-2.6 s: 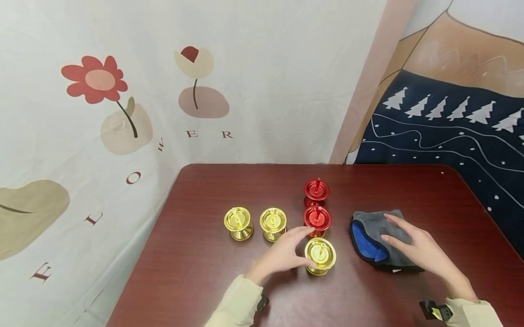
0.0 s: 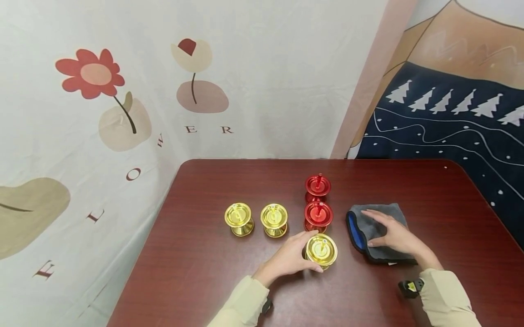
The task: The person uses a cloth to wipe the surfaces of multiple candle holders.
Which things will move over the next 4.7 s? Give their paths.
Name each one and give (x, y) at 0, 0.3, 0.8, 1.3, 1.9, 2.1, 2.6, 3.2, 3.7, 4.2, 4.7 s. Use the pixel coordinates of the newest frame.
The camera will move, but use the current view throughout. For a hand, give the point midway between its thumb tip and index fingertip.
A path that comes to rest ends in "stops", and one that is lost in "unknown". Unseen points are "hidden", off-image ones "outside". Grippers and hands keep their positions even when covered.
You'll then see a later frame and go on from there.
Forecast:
gold candle holder: (321, 252) (321, 252) (321, 251) (326, 245) (317, 232) (316, 227) (318, 227) (317, 223) (327, 216) (326, 213) (321, 212)
gray and blue cloth: (379, 233) (378, 234) (378, 237) (378, 237) (378, 238) (379, 238) (379, 238) (376, 226) (372, 216) (355, 217) (347, 217)
left hand: (314, 251) (314, 251) (315, 251) (320, 245) (312, 231) (310, 227) (311, 227) (312, 223) (323, 215) (324, 212) (319, 211)
right hand: (359, 229) (354, 230) (355, 230) (356, 232) (360, 228) (362, 227) (359, 231) (368, 209) (359, 199) (342, 207) (340, 211)

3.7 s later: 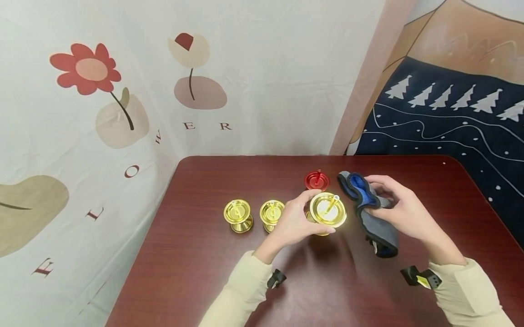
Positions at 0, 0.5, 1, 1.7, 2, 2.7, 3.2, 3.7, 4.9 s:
gray and blue cloth: (371, 213) (355, 214) (346, 214) (345, 221) (345, 222) (346, 224) (352, 220) (351, 220) (348, 224)
right hand: (358, 195) (342, 204) (339, 207) (330, 210) (327, 212) (331, 213) (338, 208) (336, 208) (330, 213)

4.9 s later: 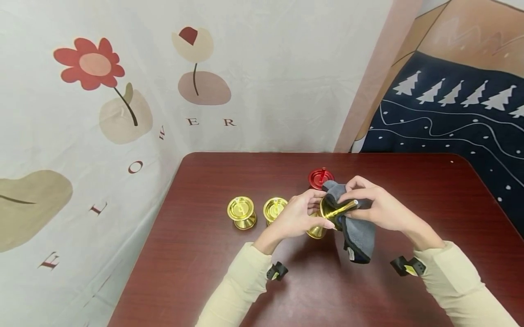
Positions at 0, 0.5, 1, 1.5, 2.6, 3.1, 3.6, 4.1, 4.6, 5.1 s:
gold candle holder: (327, 215) (331, 212) (329, 203) (331, 214) (329, 208) (328, 206) (326, 204) (330, 211) (329, 206) (330, 212)
gray and blue cloth: (355, 223) (366, 216) (357, 219) (357, 221) (354, 223) (356, 213) (350, 218) (357, 220) (352, 221) (358, 218)
left hand: (324, 212) (325, 209) (325, 200) (329, 211) (327, 207) stops
right hand: (336, 211) (350, 202) (344, 202) (342, 210) (340, 203) (339, 201) (338, 200) (340, 203) stops

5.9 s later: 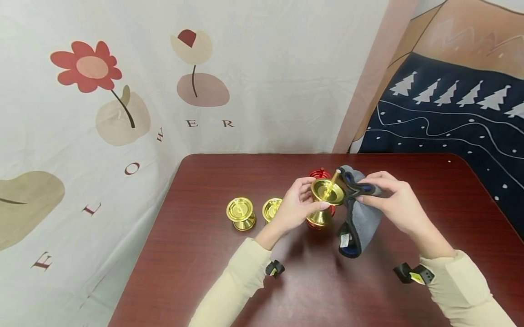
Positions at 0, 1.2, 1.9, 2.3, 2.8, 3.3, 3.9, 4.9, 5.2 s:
gold candle holder: (324, 200) (327, 200) (332, 190) (330, 188) (329, 186) (329, 185) (329, 187) (333, 189) (328, 191)
gray and blue cloth: (359, 212) (349, 225) (352, 218) (354, 217) (353, 216) (352, 213) (348, 214) stops
right hand: (350, 191) (339, 205) (343, 193) (343, 191) (341, 190) (341, 189) (339, 191) (343, 192) (338, 194)

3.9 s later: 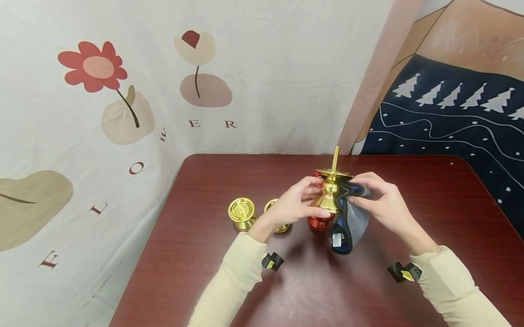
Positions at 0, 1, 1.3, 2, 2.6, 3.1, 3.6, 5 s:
gold candle holder: (331, 188) (335, 190) (330, 192) (332, 190) (331, 195) (334, 199) (333, 203) (328, 254)
gray and blue cloth: (350, 215) (353, 219) (352, 219) (354, 217) (352, 221) (358, 218) (360, 221) (378, 219)
left hand: (320, 198) (320, 198) (323, 200) (318, 197) (317, 186) (324, 191) (324, 199) (319, 254)
right hand: (341, 192) (345, 193) (340, 194) (346, 193) (343, 200) (348, 208) (350, 212) (372, 203)

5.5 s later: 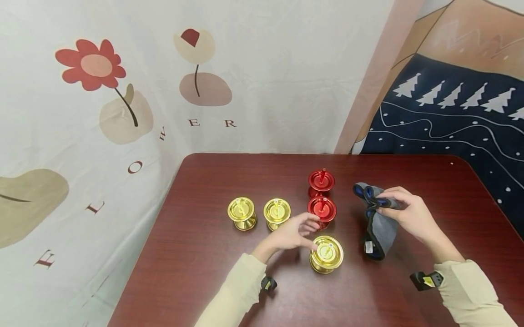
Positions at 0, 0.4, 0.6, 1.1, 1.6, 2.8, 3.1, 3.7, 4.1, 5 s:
red candle holder: (322, 211) (322, 211) (322, 211) (321, 210) (321, 210) (325, 197) (324, 199) (326, 203) (328, 202) (326, 215)
gray and blue cloth: (378, 220) (378, 222) (377, 223) (374, 225) (375, 223) (351, 215) (348, 218) (353, 218) (357, 214) (352, 221)
left hand: (313, 234) (310, 208) (312, 206) (314, 209) (314, 210) (326, 201) (325, 204) (324, 204) (324, 204) (318, 210)
right hand: (372, 203) (370, 205) (369, 207) (366, 209) (367, 206) (337, 201) (333, 205) (337, 202) (343, 199) (332, 209)

